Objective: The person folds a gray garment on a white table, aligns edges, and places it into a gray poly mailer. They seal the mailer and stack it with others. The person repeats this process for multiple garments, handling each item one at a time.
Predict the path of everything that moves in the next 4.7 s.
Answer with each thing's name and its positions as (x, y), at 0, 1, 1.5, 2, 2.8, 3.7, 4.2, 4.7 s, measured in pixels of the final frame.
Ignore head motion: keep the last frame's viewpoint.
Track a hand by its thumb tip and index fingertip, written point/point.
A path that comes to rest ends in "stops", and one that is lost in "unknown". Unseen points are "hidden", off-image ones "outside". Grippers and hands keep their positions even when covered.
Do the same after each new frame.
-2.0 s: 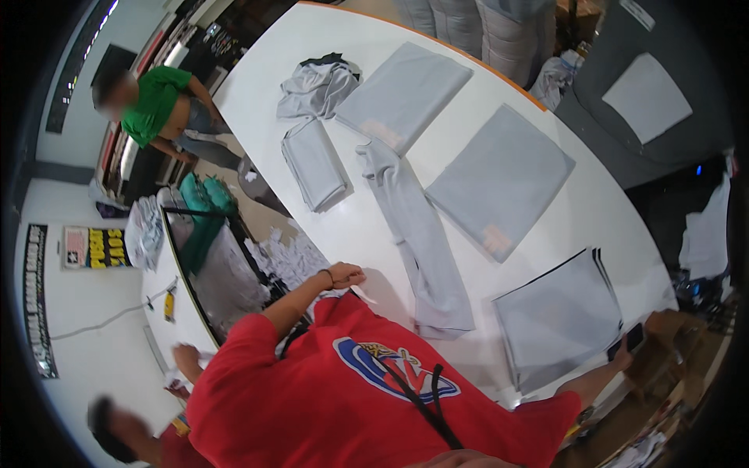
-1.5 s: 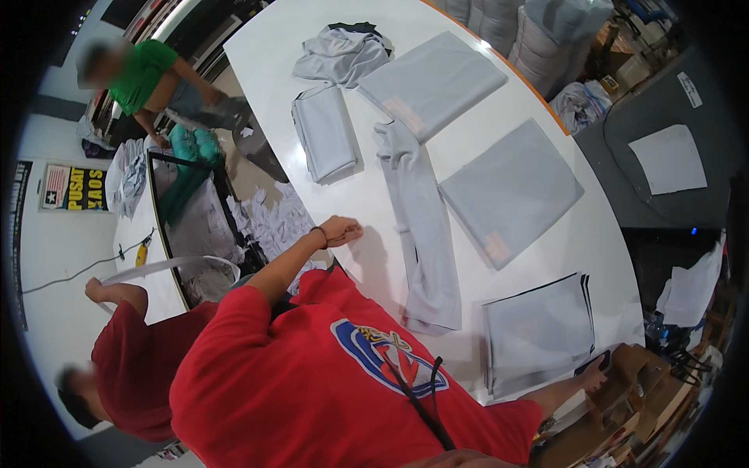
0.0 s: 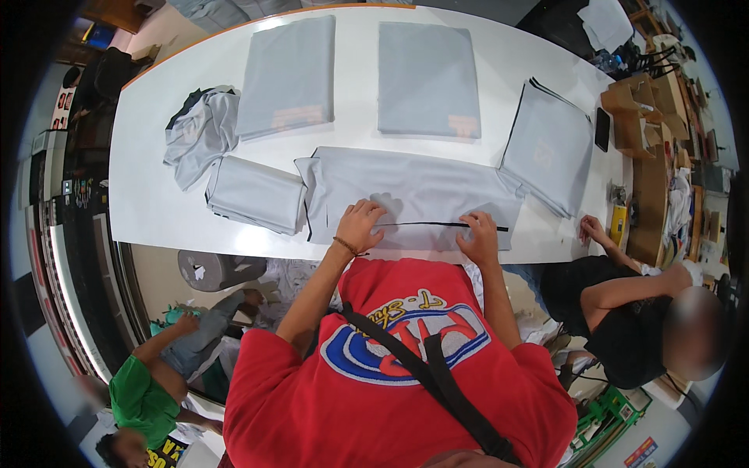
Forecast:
gray garment with black trim: (410, 197) (427, 179) (455, 90) (445, 257) (424, 160) (426, 175) (424, 178) (417, 203)
left hand: (381, 230)/(384, 212) (291, 133)/(305, 111) (125, 71)/(128, 40) (202, 309)/(183, 273) (309, 111)/(317, 99) (352, 156)/(348, 137) (341, 138)/(340, 132) (263, 186)/(271, 179)
right hand: (463, 231)/(464, 218) (550, 164)/(542, 147) (673, 174)/(684, 155) (634, 302)/(634, 292) (561, 164)/(551, 144) (512, 165)/(514, 155) (500, 163)/(505, 154) (547, 233)/(548, 225)

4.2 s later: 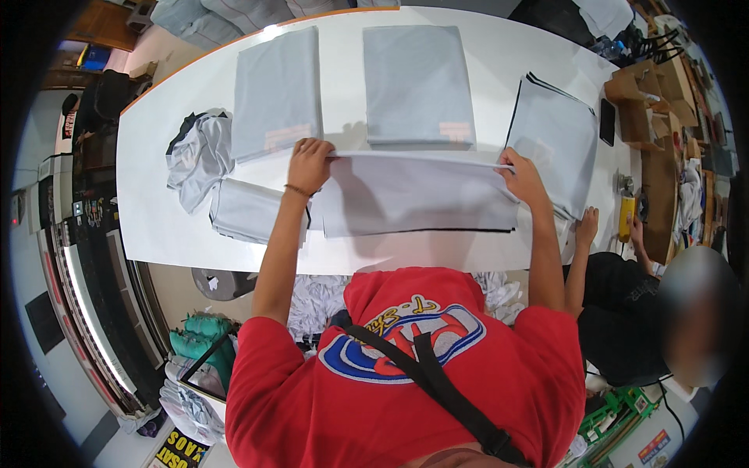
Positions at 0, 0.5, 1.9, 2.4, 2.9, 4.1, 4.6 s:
gray garment with black trim: (419, 191) (405, 229) (415, 211) (440, 161) (417, 167) (562, 126) (552, 147)
left hand: (333, 155)/(331, 149) (257, 215)/(263, 208) (410, 247)/(398, 246) (310, 195)/(323, 184) (341, 180)/(348, 178) (605, 70)/(611, 63) (364, 191)/(362, 183)
right hand: (498, 170)/(503, 160) (545, 246)/(547, 238) (424, 165)/(426, 154) (521, 154)/(521, 140) (466, 208)/(468, 203) (586, 192)/(585, 191) (578, 206)/(579, 206)

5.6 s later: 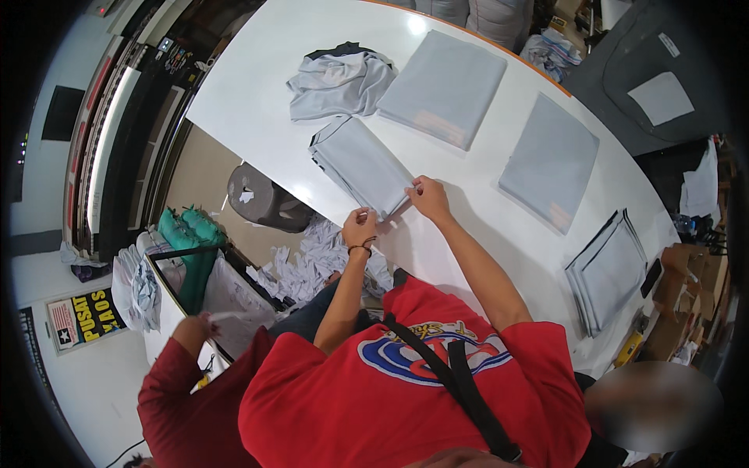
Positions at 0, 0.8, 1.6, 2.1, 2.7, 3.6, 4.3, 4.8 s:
gray garment with black trim: (362, 166) (450, 199) (447, 203) (477, 216) (483, 218) (658, 270) (610, 270) (610, 270)
left hand: (375, 210)/(367, 208) (431, 235)/(424, 235) (441, 239)/(428, 244) (432, 242)/(422, 244) (464, 244)/(460, 225) (645, 218)/(662, 223) (524, 253)/(523, 250) (373, 200)/(357, 200)
right hand: (408, 189)/(415, 185) (454, 260)/(465, 249) (451, 260)/(458, 252) (516, 262)/(516, 266) (505, 262)/(508, 264) (679, 311)/(676, 308) (598, 324)/(602, 326) (490, 233)/(492, 227)

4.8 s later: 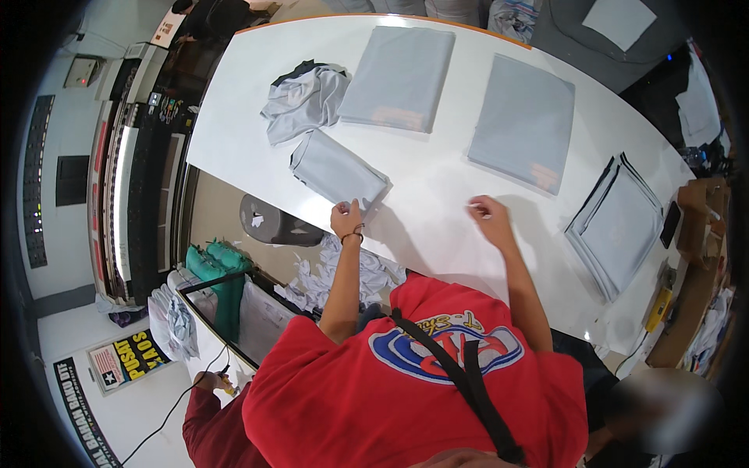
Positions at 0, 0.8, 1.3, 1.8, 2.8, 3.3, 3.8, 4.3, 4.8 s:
gray garment with black trim: (339, 172) (377, 179) (436, 188) (464, 217) (468, 196) (497, 185) (491, 178) (509, 205) (507, 203)
left hand: (356, 201)/(343, 204) (401, 217)/(399, 220) (423, 219)/(419, 219) (439, 170)/(446, 171) (423, 121)/(442, 117) (443, 167)/(440, 163) (453, 222)/(443, 221) (413, 205)/(405, 202) (438, 140)/(435, 126)
right hand: (471, 210)/(473, 203) (431, 195)/(435, 199) (490, 229)/(490, 224) (516, 246)/(516, 244) (498, 255)/(502, 258) (487, 249)/(495, 240) (517, 208)/(518, 208) (581, 270)/(587, 271) (597, 206)/(602, 206)

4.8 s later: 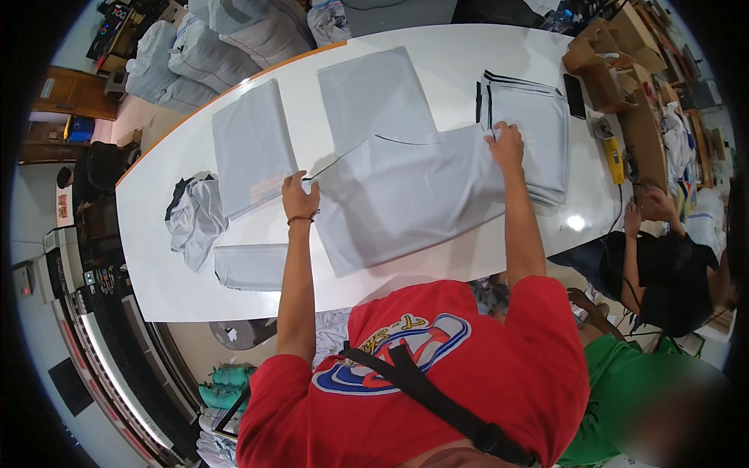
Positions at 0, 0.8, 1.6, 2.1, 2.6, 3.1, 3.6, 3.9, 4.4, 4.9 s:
gray garment with black trim: (404, 197) (413, 211) (361, 238) (412, 179) (419, 182) (418, 174) (340, 101) (334, 126) (391, 192) (392, 190)
left hand: (314, 184)/(305, 174) (364, 265)/(363, 259) (126, 168)/(120, 151) (436, 124)/(426, 107) (414, 284)/(413, 265) (304, 232)/(301, 211) (131, 76)/(131, 55) (147, 190)/(145, 157) (297, 288)/(305, 270) (296, 196)/(293, 190)
right hand: (491, 135)/(497, 131) (520, 260)/(522, 256) (586, 221)/(596, 218) (537, 212)/(538, 216) (549, 190)/(545, 183) (567, 174)/(564, 157) (573, 11)/(571, 6) (613, 128)/(614, 114) (530, 239)/(530, 240) (497, 140)/(501, 137)

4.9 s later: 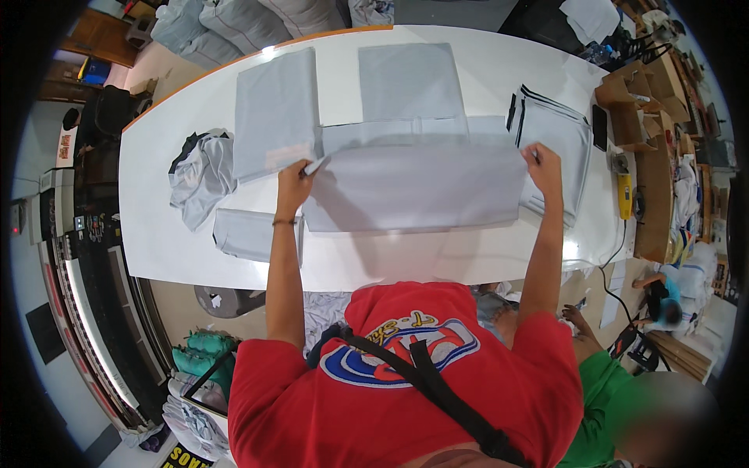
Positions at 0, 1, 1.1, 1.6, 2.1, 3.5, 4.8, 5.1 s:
gray garment with black trim: (415, 181) (419, 163) (414, 180) (407, 213) (414, 218) (378, 229) (374, 212) (521, 139)
left hand: (316, 170)/(313, 163) (286, 191)/(298, 181) (258, 195)/(269, 180) (296, 166)/(292, 165) (279, 257)/(284, 243) (358, 277)/(351, 260) (306, 211)/(322, 195) (525, 62)/(528, 47)
right hand: (525, 154)/(528, 152) (530, 198)/(527, 178) (547, 203)/(543, 186) (526, 187)/(529, 183) (564, 258)/(566, 249) (418, 287)/(425, 265) (441, 222)/(443, 214) (556, 181)/(555, 178)

